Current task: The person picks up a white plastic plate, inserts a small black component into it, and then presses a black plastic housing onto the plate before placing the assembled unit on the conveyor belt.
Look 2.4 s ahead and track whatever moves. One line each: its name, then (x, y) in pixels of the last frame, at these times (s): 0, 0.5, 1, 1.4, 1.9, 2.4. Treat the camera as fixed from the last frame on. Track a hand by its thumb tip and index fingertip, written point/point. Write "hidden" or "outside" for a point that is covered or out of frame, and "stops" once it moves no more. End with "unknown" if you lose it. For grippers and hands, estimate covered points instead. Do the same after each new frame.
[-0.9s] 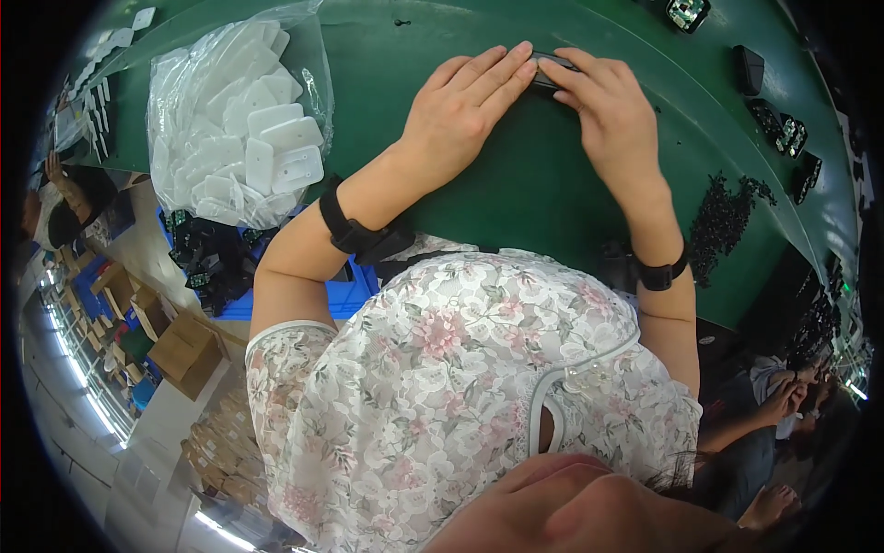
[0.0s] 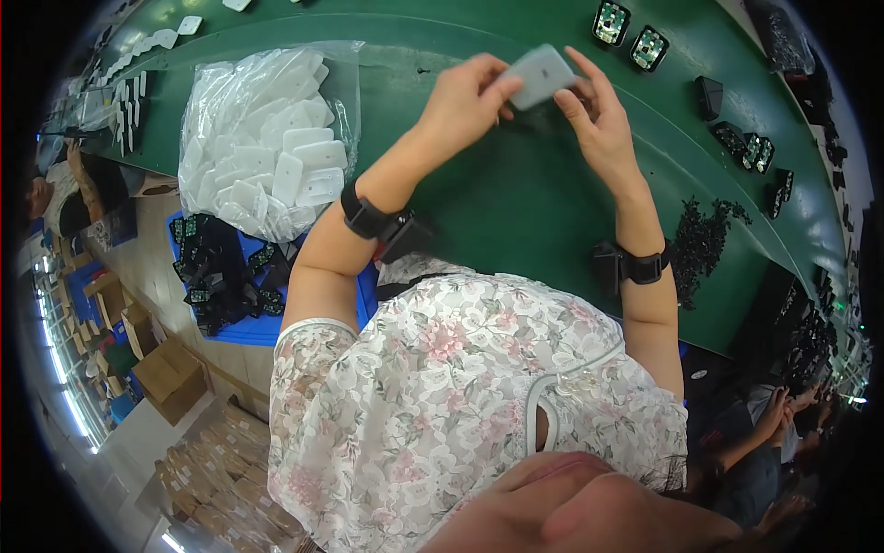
white plate with black housing: (539, 77) outside outside outside outside outside
left hand: (513, 78)/(506, 73) outside outside/(431, 3) outside (322, 52)/(318, 64) (292, 124)/(282, 108)
right hand: (553, 96)/(560, 56) (671, 137)/(661, 119) (672, 146)/(657, 131) (681, 152)/(666, 137) (716, 212)/(727, 207) (703, 222)/(708, 223)

